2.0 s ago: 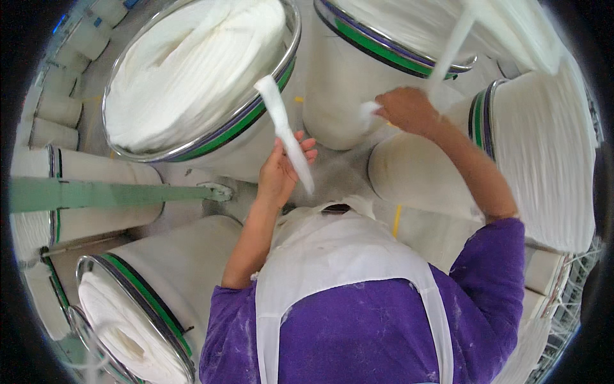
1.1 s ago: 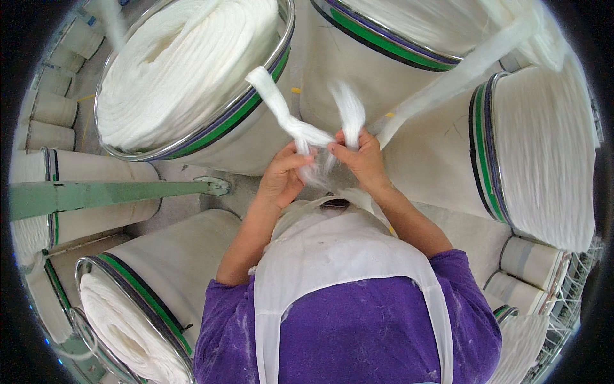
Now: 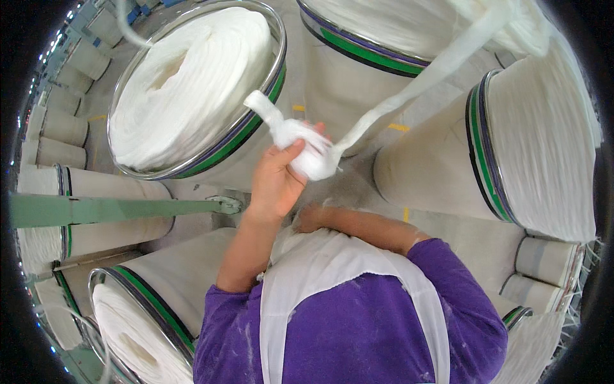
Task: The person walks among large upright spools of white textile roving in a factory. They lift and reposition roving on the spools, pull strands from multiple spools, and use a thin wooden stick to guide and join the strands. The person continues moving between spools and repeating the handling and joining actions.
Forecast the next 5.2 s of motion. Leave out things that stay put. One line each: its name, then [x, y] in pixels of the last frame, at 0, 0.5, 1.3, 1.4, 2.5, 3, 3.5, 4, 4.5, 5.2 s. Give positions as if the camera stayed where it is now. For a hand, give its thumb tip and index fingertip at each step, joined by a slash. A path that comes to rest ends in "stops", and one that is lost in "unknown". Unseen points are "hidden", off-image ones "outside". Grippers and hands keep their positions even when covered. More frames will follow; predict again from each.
thin wooden stick: hidden [343, 168] [289, 95] [287, 97] [261, 97] [255, 77] hidden hidden hidden hidden
can heaped with white roving: [491, 154] [491, 154] [491, 154] [491, 154] [491, 154] [491, 154] [491, 154] [520, 156] [483, 152] [484, 185]
short white roving end: [278, 125] [283, 124] [289, 130] [289, 128] [279, 130] [264, 125] [270, 127] [276, 130] stops
long white roving strand: [417, 88] [429, 91] [436, 82] [437, 84] [421, 106] [416, 106] [393, 83] [387, 63] stops
left hand: [299, 141]/[305, 124] [310, 148]/[319, 131] [334, 169]/[336, 161] [334, 169]/[337, 161] [302, 153]/[317, 143] [287, 141]/[303, 146] [253, 160]/[266, 165] [315, 245]/[312, 240] [321, 293]/[315, 284] [306, 318]/[303, 306]
right hand: [291, 234]/[295, 228] [324, 173]/[322, 192] [285, 126]/[279, 109] [286, 127]/[281, 111] [250, 118]/[252, 111] [234, 95]/[255, 95] [218, 127]/[230, 117] [494, 138]/[491, 139] [476, 116]/[479, 119] [473, 268]/[478, 267]

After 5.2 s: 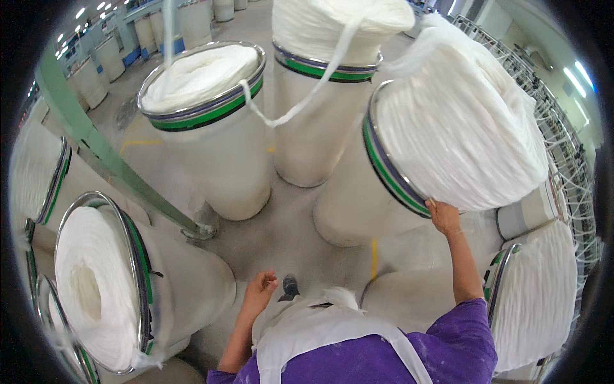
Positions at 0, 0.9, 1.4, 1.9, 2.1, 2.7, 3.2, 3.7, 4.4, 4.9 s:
thin wooden stick: hidden hidden hidden outside outside outside hidden hidden [335, 340] outside
can heaped with white roving: [417, 154] [395, 213] [399, 245] [389, 251] stops
long white roving strand: [413, 53] [245, 90] [266, 284] [318, 318] [326, 327] [331, 338] [297, 353] [297, 353] [365, 366] outside
short white roving end: [146, 361] [146, 361] [146, 361] [146, 361] [146, 361] [146, 361] [146, 361] [180, 375] [182, 381] [187, 371]
left hand: [275, 283]/[271, 273] [324, 268]/[299, 212] outside outside outside outside [174, 376]/[161, 363] [192, 373]/[204, 363] [183, 381]/[205, 373] [221, 383]/[227, 375]
right hand: [427, 203]/[434, 208] [389, 332]/[393, 320] [384, 362]/[389, 354] outside outside outside outside [315, 381]/[319, 372] [340, 343]/[343, 342] [235, 379]/[239, 371]

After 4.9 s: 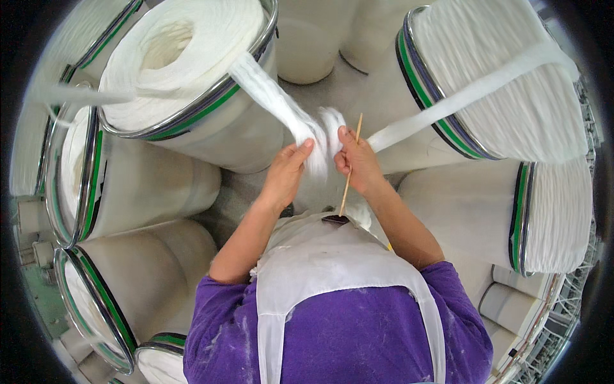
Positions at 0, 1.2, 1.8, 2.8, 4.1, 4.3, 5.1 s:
thin wooden stick: [351, 165] hidden [359, 162] [369, 141] [366, 155] [377, 168] [474, 229]
long white roving strand: [446, 106] [466, 105] [457, 109] [447, 105] [453, 97] [447, 94] [407, 84]
short white roving end: [283, 108] [288, 101] [280, 97] [271, 95] [265, 104] [265, 104] [236, 111]
left hand: [310, 145]/[317, 142] [332, 131]/[330, 110] [321, 121]/[326, 109] [317, 117]/[317, 99] [295, 93]/[303, 85] [297, 96]/[309, 87] [237, 126]/[259, 116]
right hand: [338, 131]/[335, 135] [384, 145]/[377, 145] [354, 176]/[352, 166] [391, 151]/[400, 148] [376, 167]/[384, 162] [376, 174]/[385, 169] [489, 224]/[481, 227]

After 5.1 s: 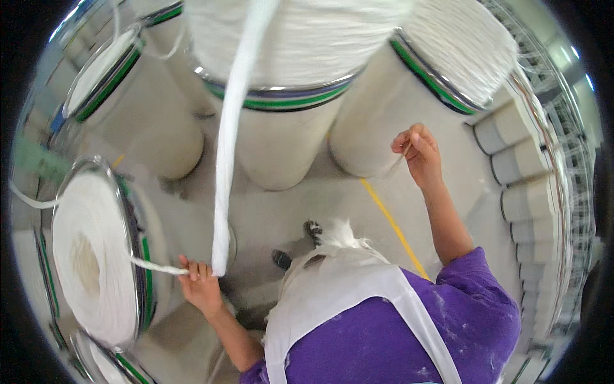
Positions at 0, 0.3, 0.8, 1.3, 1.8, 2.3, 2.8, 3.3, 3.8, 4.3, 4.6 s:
thin wooden stick: [406, 151] [449, 118] hidden hidden hidden hidden hidden hidden hidden hidden hidden
can heaped with white roving: [422, 82] [422, 82] [412, 91] [431, 117] [463, 187] [468, 268] [454, 317] [489, 331] stops
partly emptied roving can: [134, 357] [134, 357] [134, 357] [134, 357] [134, 357] outside outside stops
long white roving strand: [230, 125] [256, 95] [256, 95] [256, 95] [256, 95] [256, 95] [256, 95] hidden hidden hidden hidden
short white roving end: [165, 269] [177, 233] stops
left hand: [177, 275]/[182, 253] [253, 263]/[249, 255] [370, 249]/[357, 244] [403, 298]/[391, 293] [453, 362]/[456, 367] outside outside outside outside stops
right hand: [413, 133]/[409, 141] [449, 87]/[436, 95] [398, 53]/[395, 44] [450, 101]/[447, 93] [503, 197]/[499, 190] [496, 279]/[496, 271] [477, 328]/[479, 321] [487, 358]/[486, 352] unknown

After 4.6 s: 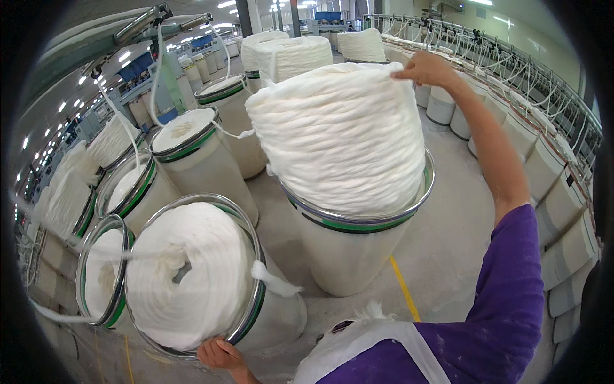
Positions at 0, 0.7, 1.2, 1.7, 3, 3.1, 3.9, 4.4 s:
long white roving strand: [395, 71] [370, 106] [393, 116] [399, 129] [406, 162] [406, 163] [367, 210] [378, 199]
left hand: [215, 340]/[220, 340] [255, 299]/[262, 296] [332, 91]/[318, 80] [386, 185]/[373, 172] [426, 235]/[433, 213] [425, 235]/[433, 215] [388, 223]/[382, 208] [408, 234]/[425, 232]
right hand: [393, 77]/[415, 81] [396, 144]/[395, 136] [439, 149]/[438, 152] [431, 119]/[429, 110] [494, 199]/[480, 196] [469, 204]/[455, 197] [421, 297]/[420, 292] [397, 287]/[393, 253]

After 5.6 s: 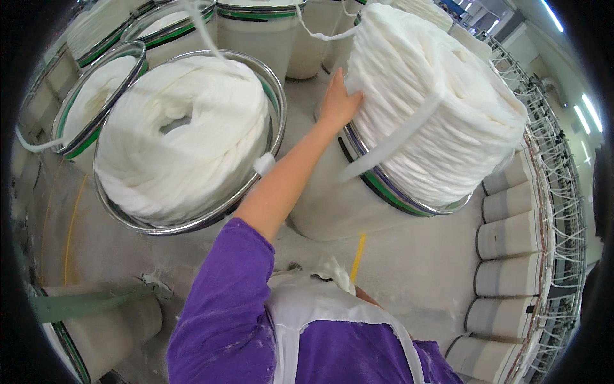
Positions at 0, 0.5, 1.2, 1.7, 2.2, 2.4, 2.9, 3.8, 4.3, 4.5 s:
thin wooden stick: hidden hidden hidden [347, 185] [341, 247] [347, 245] [355, 240] [321, 171] [329, 170] [313, 162]
can heaped with white roving: [408, 134] [397, 166] stops
long white roving strand: [398, 136] [398, 136] [398, 136] [387, 156] [385, 179] [381, 174] [382, 168] [387, 166] [395, 147] [394, 150]
short white roving end: [264, 165] [264, 165] [279, 183] [282, 207] [291, 202] [293, 202] [291, 194] [304, 199] [302, 197] [304, 192]
left hand: [357, 89]/[343, 71] [316, 243]/[317, 237] [293, 199]/[296, 195] [294, 233]/[302, 230] [309, 228]/[317, 226] [312, 225]/[319, 225] [302, 202]/[313, 196] [331, 234]/[333, 219] [334, 238]/[334, 229] [335, 234]/[339, 228]
right hand: [344, 295]/[348, 285] [353, 293]/[352, 293] [375, 248]/[374, 237] [345, 192]/[350, 191] [318, 236]/[322, 224] [323, 232]/[329, 219] [329, 239]/[331, 239] [301, 127]/[291, 146] [320, 198]/[314, 180] [317, 196]/[316, 182]

